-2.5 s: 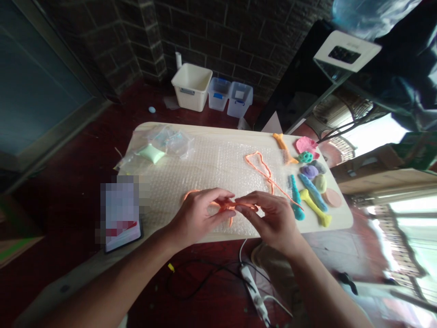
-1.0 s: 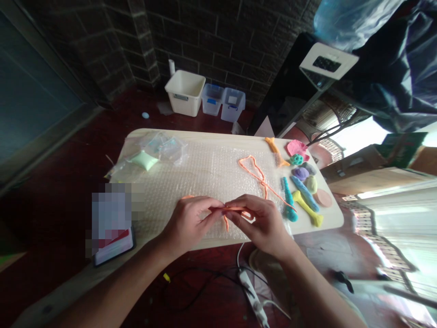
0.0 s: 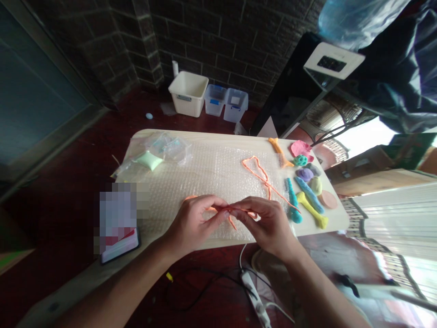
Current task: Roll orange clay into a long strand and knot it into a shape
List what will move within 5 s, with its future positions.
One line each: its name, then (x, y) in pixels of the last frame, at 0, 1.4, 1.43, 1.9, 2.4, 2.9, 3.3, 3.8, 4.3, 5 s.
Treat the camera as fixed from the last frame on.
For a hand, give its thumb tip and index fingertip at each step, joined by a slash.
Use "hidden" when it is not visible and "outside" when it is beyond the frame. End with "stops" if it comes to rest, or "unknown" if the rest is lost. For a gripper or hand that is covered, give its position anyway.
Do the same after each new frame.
left hand: (229, 213)/(229, 209) (224, 212)/(223, 215) (224, 212)/(223, 216) (224, 212)/(225, 214) (225, 212)/(226, 207) (224, 213)/(224, 211) stops
right hand: (234, 213)/(227, 214) (226, 216)/(222, 204) (226, 215)/(222, 207) (230, 214)/(224, 211) (230, 214)/(225, 215) (232, 212)/(228, 212) (230, 212)/(224, 211) (228, 215)/(224, 203) (228, 217)/(223, 207) (230, 214)/(225, 203)

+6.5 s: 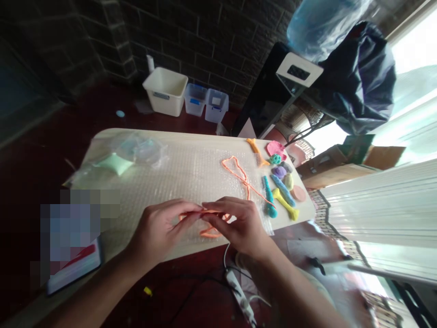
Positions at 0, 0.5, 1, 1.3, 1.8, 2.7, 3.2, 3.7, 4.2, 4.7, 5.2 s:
orange clay strand: (210, 228) (211, 232) (209, 223) (209, 227) (211, 224) (210, 228) (210, 227) (210, 228) (206, 226) (208, 215) (330, 257)
left hand: (197, 214)/(200, 216) (196, 218)/(201, 217) (195, 211)/(199, 211) (197, 214)/(200, 214) (200, 215)/(201, 206) (198, 213)/(200, 216) (200, 215)/(201, 209) (201, 216)/(202, 211) (201, 215)/(202, 214) (212, 213)/(212, 209) (339, 176)/(319, 174)
right hand: (204, 220)/(198, 210) (203, 222)/(197, 211) (207, 216)/(205, 206) (206, 216)/(199, 216) (211, 212)/(205, 211) (207, 216)/(200, 214) (209, 212)/(205, 210) (209, 214)/(203, 213) (205, 219)/(200, 213) (216, 214)/(207, 211) (352, 196)/(315, 182)

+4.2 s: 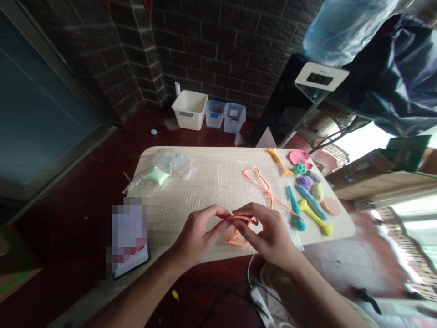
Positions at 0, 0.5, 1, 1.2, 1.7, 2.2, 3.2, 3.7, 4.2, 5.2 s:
orange clay strand: (236, 231) (239, 221) (367, 269) (377, 276) (343, 274) (370, 293) (372, 290) (358, 284) (362, 286) (371, 296)
left hand: (231, 221)/(231, 220) (242, 220)/(241, 216) (366, 191)/(347, 188) (356, 206)/(331, 196) (326, 234)/(303, 223) (362, 245)/(331, 231) (358, 256)/(331, 218) (347, 239)/(325, 232) (343, 234)/(323, 223) (364, 242)/(332, 228)
right hand: (235, 225)/(231, 219) (248, 220)/(240, 217) (386, 210)/(345, 195) (393, 219)/(347, 211) (346, 247)/(313, 227) (379, 260)/(334, 237) (394, 259)/(344, 239) (372, 253)/(331, 225) (378, 249)/(336, 236) (385, 251)/(345, 220)

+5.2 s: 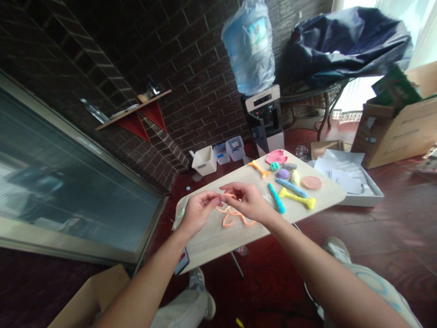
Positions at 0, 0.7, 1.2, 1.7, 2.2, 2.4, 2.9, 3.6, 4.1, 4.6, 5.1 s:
orange clay strand: (244, 220) (247, 222) (255, 220) (256, 224) (256, 221) (254, 223) (254, 224) (255, 225) (253, 226) stops
right hand: (222, 198)/(219, 193) (225, 192)/(223, 195) (226, 192)/(223, 190) (226, 193)/(224, 194) (225, 193)/(226, 196) (223, 196)/(221, 189) (224, 194)/(222, 195) (227, 192)/(226, 194) (227, 193)/(227, 192) (230, 193)/(229, 193) (229, 193)/(228, 196)

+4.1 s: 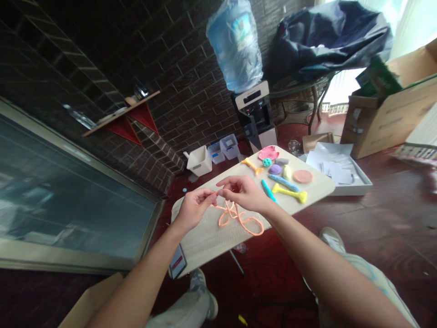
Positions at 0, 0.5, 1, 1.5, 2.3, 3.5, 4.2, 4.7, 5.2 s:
left hand: (219, 195)/(219, 198) (220, 195)/(221, 199) (219, 193)/(220, 195) (220, 193)/(219, 195) (219, 192)/(219, 191) (221, 198)/(211, 182) (222, 196)/(216, 183) (223, 198)/(217, 184) (221, 201)/(221, 198)

